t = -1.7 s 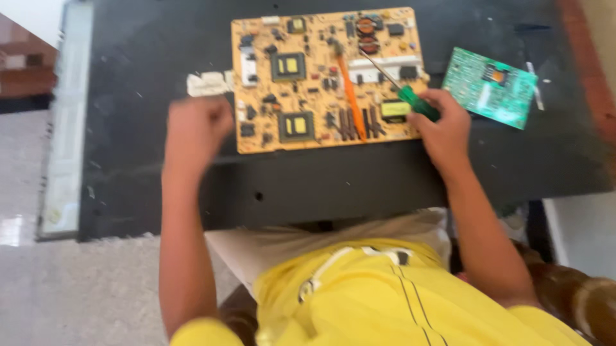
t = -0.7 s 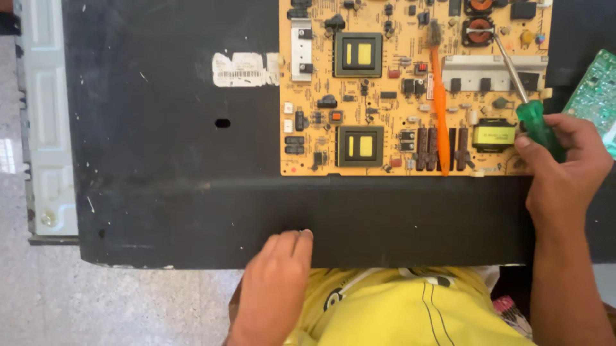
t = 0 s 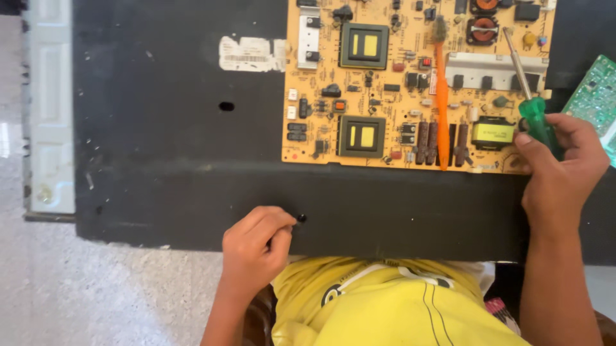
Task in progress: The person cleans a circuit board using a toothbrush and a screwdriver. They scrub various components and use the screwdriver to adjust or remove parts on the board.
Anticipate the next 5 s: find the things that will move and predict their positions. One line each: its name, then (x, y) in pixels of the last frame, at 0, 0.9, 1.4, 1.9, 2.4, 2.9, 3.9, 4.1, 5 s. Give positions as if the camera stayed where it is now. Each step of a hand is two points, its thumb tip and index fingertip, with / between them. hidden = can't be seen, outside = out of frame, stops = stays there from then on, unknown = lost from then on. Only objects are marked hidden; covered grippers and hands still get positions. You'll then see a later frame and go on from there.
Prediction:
green-handled screwdriver: (530, 105) outside outside outside outside outside (596, 37) (576, 40) (578, 15)
orange toothbrush: (442, 95) (442, 95) (442, 95) (442, 95) (428, 83) (424, 75) (419, 71) (414, 69) (419, 96)
left hand: (281, 221)/(288, 218) (276, 195)/(284, 191) (313, 209)/(316, 196) (474, 180)/(476, 158) (473, 180)/(475, 140) (450, 129)/(437, 118) (424, 116)/(424, 91) (419, 119)/(426, 87) (384, 104)/(392, 76)
right hand: (522, 138)/(544, 122) outside outside outside outside outside outside (600, 10)/outside (588, 3)/outside

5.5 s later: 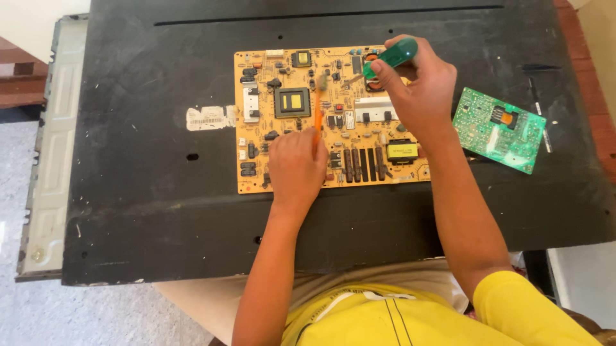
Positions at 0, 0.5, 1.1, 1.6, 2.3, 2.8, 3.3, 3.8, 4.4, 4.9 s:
green-handled screwdriver: (373, 69) (369, 79) (369, 90) (363, 94) (368, 91) (335, 75) (342, 60) (361, 81) (360, 94) (357, 94)
orange toothbrush: (318, 125) (185, 156) (185, 164) stops
left hand: (320, 140)/(313, 131) (201, 169)/(189, 157) (333, 171)/(329, 153) (331, 172)/(328, 153) (330, 173)/(327, 152) stops
right hand: (373, 61)/(385, 47) (369, 69)/(382, 54) (366, 77)/(380, 65) (363, 82)/(375, 70) (366, 75)/(377, 74) (332, 97)/(330, 94) (342, 81)/(339, 78) (366, 87)/(363, 76) (353, 89)/(357, 78) (351, 84)/(374, 35)

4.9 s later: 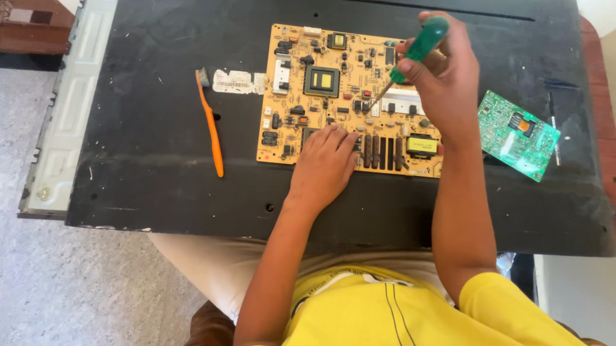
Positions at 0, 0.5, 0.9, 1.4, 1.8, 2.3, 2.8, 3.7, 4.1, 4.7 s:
green-handled screwdriver: (401, 73) (410, 71) (405, 73) (399, 74) (392, 79) (386, 87) (392, 82) (393, 81) (396, 78) (391, 69)
right hand: (397, 61)/(430, 16) (423, 62)/(465, 18) (412, 63)/(441, 24) (408, 65)/(430, 30) (396, 76)/(413, 48) (388, 91)/(401, 69) (398, 79)/(414, 57) (399, 77)/(412, 53) (405, 81)/(416, 62) (407, 36)/(413, 36)

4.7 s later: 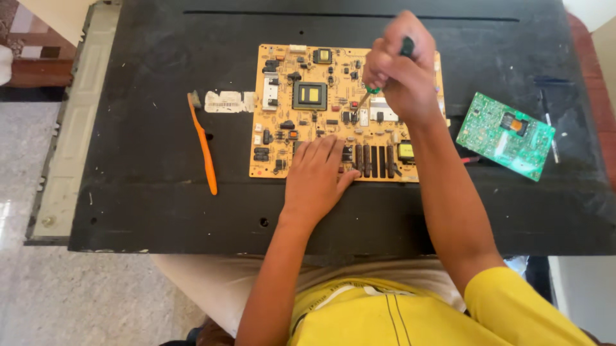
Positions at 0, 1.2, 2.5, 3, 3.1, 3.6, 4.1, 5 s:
green-handled screwdriver: (375, 86) (397, 81) (382, 73) (390, 78) (391, 78) (381, 81) (396, 77) (357, 85)
right hand: (388, 54)/(394, 53) (404, 59)/(440, 50) (388, 63)/(404, 26) (425, 68)/(406, 53) (422, 74)/(403, 63) (404, 71)/(398, 57) (410, 55)/(427, 31) (364, 85)/(368, 58)

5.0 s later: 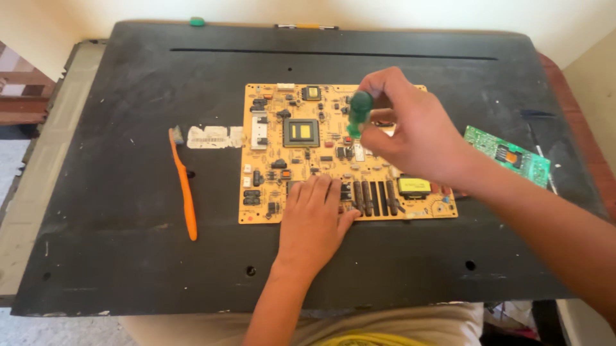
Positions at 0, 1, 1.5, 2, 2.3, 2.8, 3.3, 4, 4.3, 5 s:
green-handled screwdriver: (355, 126) (377, 110) (392, 121) (402, 127) (399, 124) (383, 136) (375, 114) (397, 97) (389, 85) (386, 116)
left hand: (355, 215)/(337, 181) (358, 211)/(340, 178) (357, 211)/(339, 178) (356, 212)/(339, 179) (357, 212)/(340, 179) (322, 150)/(301, 115) (320, 153)/(304, 117) (282, 131)/(260, 86) (281, 139)/(263, 102) (275, 139)/(262, 106)
right hand: (363, 127)/(366, 98) (381, 86)/(383, 69) (429, 114)/(390, 95) (452, 129)/(422, 117) (427, 108)/(416, 90) (402, 115)/(427, 74) (372, 86)/(395, 96) (396, 88)/(399, 54) (389, 81)/(385, 25) (395, 108)/(408, 66)

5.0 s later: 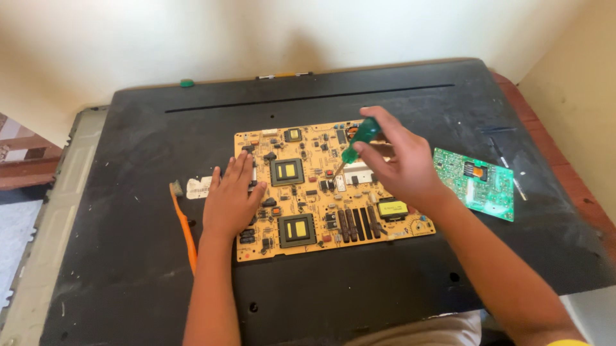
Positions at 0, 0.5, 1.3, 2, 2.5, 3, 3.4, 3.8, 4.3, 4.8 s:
green-handled screwdriver: (351, 153) (351, 151) (349, 153) (343, 157) (332, 154) (347, 153) (354, 154) (345, 161) (355, 103) (341, 109)
right hand: (357, 146)/(361, 111) (359, 142)/(363, 109) (359, 143)/(363, 111) (333, 133)/(341, 130) (325, 144)/(333, 129) (364, 150)/(344, 139) (353, 142)/(383, 137) (364, 159)/(350, 153) (366, 89)/(370, 70) (344, 98)/(354, 82)

